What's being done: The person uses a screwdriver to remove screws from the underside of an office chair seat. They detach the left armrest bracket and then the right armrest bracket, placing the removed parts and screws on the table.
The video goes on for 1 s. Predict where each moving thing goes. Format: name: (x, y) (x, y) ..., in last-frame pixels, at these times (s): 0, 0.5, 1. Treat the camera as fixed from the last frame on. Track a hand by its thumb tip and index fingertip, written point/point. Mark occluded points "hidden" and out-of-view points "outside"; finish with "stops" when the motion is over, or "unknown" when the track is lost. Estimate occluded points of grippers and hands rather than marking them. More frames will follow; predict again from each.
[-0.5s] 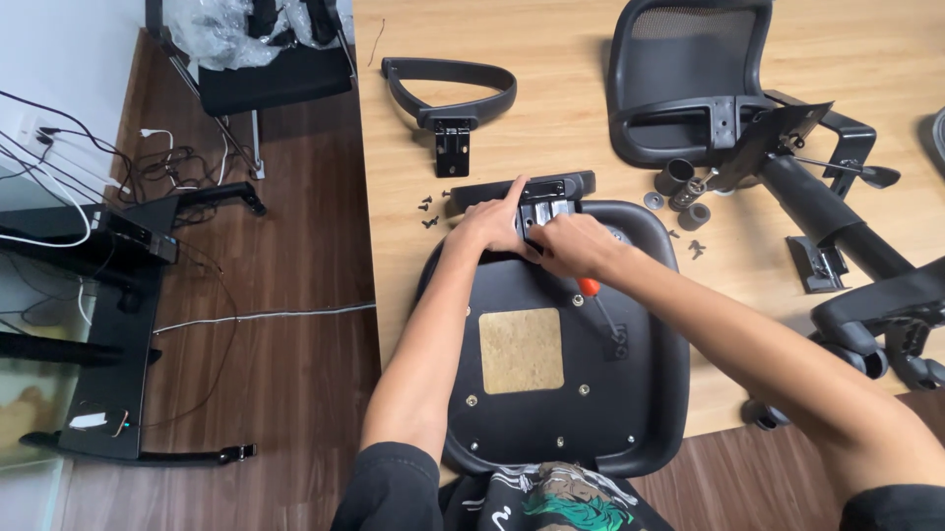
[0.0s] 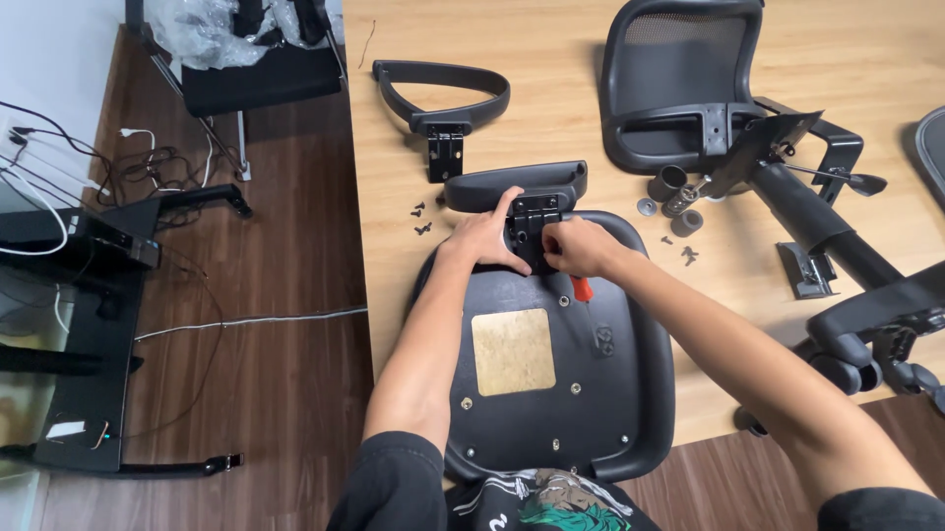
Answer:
orange-handled screwdriver: (585, 296) (558, 279) (488, 269)
small dark screw: hidden (525, 247) (462, 216)
left hand: (525, 275)/(517, 186) (513, 269)/(510, 203) (462, 219)/(464, 209)
right hand: (552, 258)/(554, 250) (526, 243)/(530, 237) (468, 219)/(462, 212)

